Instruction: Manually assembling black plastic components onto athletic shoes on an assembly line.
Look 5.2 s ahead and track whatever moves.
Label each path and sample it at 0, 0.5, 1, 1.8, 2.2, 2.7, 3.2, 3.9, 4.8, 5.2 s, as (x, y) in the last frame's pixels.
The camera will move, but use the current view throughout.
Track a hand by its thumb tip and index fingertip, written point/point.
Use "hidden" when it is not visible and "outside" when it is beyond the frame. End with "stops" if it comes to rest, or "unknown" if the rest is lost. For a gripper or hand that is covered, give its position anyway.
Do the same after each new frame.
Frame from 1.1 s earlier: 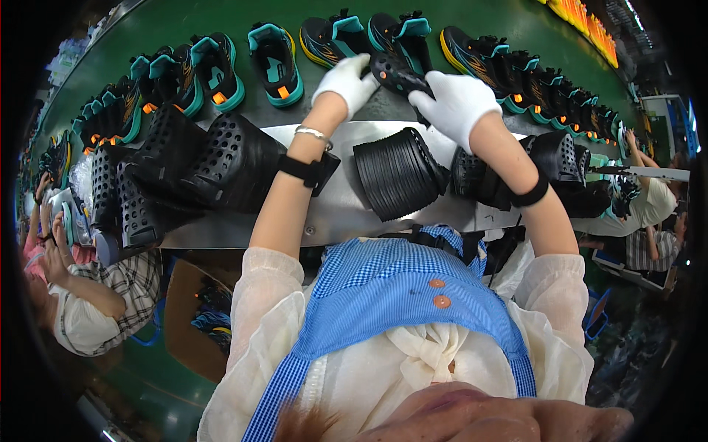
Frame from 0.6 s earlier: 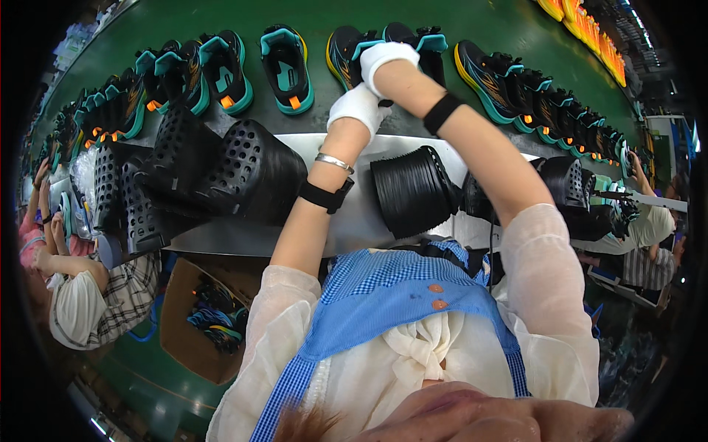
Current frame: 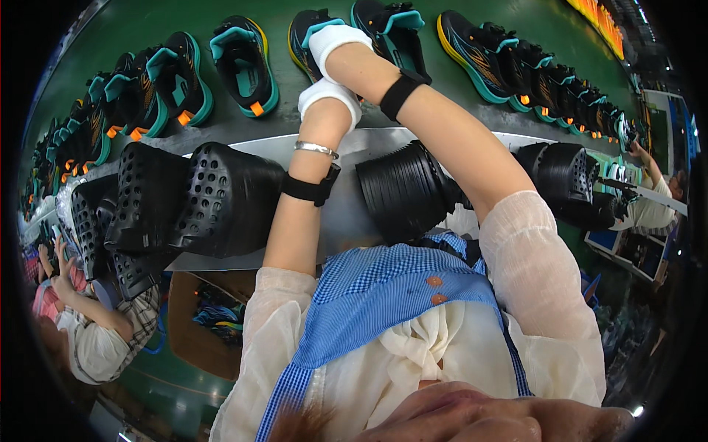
black and teal athletic shoe: (313, 49) (304, 40) (280, 56) stops
black perforated plastic shoe insert: hidden hidden (492, 177) (481, 163) (479, 150) (506, 149) (487, 151) (466, 140) hidden hidden
black and teal athletic shoe: (394, 38) (394, 38) (394, 38) (394, 38) (394, 38) (394, 38) (394, 38) (394, 38) (306, 48) (316, 47)
left hand: (355, 100)/(345, 92) (345, 95)/(331, 79) (483, 148)/(474, 133) (469, 175)/(472, 165) (471, 146)/(466, 144) (507, 155)/(499, 148) (506, 156)/(480, 116) (472, 131)/(461, 111) (360, 96)/(346, 95) (359, 99)/(355, 94)
right hand: (328, 60)/(321, 51) (371, 97)/(357, 78) (500, 175)/(514, 155) (489, 166)/(495, 145) (491, 159)/(496, 140) (513, 167)/(509, 137) (495, 170)/(505, 135) (478, 175)/(496, 165) (313, 60)/(318, 54) (331, 56)/(327, 50)

